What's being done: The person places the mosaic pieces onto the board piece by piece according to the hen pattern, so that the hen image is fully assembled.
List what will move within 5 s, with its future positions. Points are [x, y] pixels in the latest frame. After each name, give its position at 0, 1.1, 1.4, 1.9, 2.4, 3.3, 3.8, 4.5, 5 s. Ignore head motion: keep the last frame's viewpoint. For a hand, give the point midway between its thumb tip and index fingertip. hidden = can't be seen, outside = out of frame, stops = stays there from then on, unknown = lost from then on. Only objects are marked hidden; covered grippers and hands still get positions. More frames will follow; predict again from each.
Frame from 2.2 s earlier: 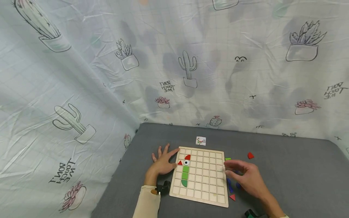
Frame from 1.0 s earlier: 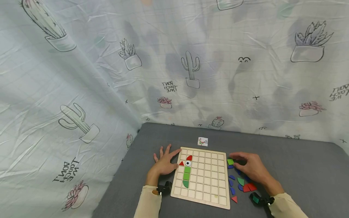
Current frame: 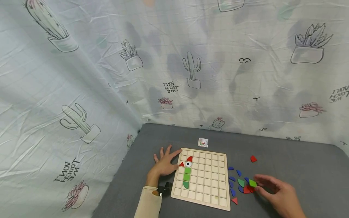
light green square tile: [252, 183] [210, 190] [201, 188] [193, 186] stops
right hand: [253, 184] [209, 190] [200, 190] [192, 188] [190, 188] [226, 181] [241, 182] [232, 185] [233, 186]

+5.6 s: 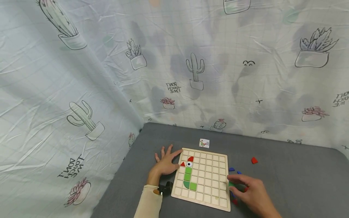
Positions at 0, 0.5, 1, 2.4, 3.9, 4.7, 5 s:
dark green quarter-circle tile: [232, 185] [210, 186] [200, 188] stops
red quarter-circle tile: [247, 191] [247, 191] [247, 191] hidden [245, 190] [237, 185] [218, 181]
right hand: [227, 185] [205, 187] [195, 190] [222, 195] [244, 193] [236, 187] [219, 182]

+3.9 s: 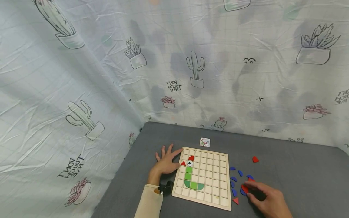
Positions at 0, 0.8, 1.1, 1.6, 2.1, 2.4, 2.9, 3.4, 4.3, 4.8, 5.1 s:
red quarter-circle tile: [245, 188] [237, 184] [219, 180] [200, 177] [196, 177] stops
right hand: [245, 191] [236, 186] [220, 181] [199, 179] [194, 180] [193, 180] [192, 180] [202, 182] [262, 190] [254, 186] [253, 184]

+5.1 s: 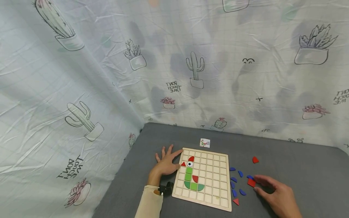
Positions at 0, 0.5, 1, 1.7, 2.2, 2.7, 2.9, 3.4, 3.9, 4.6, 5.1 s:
red square tile: [251, 183] [251, 183] [248, 183] [218, 179] [204, 179] stops
right hand: [253, 185] [252, 184] [248, 185] [218, 180] [204, 180] [201, 181] [201, 180] [226, 173] [261, 172] [259, 161] [254, 166]

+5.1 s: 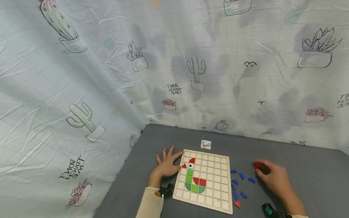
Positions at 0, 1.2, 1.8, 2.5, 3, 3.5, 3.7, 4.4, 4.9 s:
red quarter-circle tile: [257, 167] [254, 191] [245, 188] [215, 185] [209, 183] stops
right hand: [255, 169] [252, 193] [240, 189] [210, 188] [204, 186] [206, 184] [210, 185] [249, 196] [240, 197]

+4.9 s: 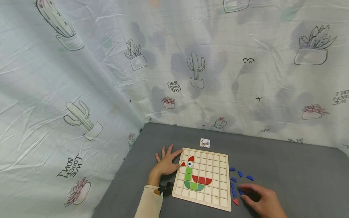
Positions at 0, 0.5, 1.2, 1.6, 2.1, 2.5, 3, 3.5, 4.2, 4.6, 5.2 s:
blue semicircle tile: [242, 193] [240, 188] [212, 173] [209, 174] stops
blue semicircle tile: [250, 177] [250, 177] [250, 177] [250, 177] [250, 177] [250, 177] [250, 177] [250, 177] [247, 173] [244, 171] [218, 170]
right hand: [239, 193] [237, 189] [209, 175] [205, 176] [205, 178] [209, 179] [242, 188] [252, 190] [245, 174] [242, 172] [215, 172]

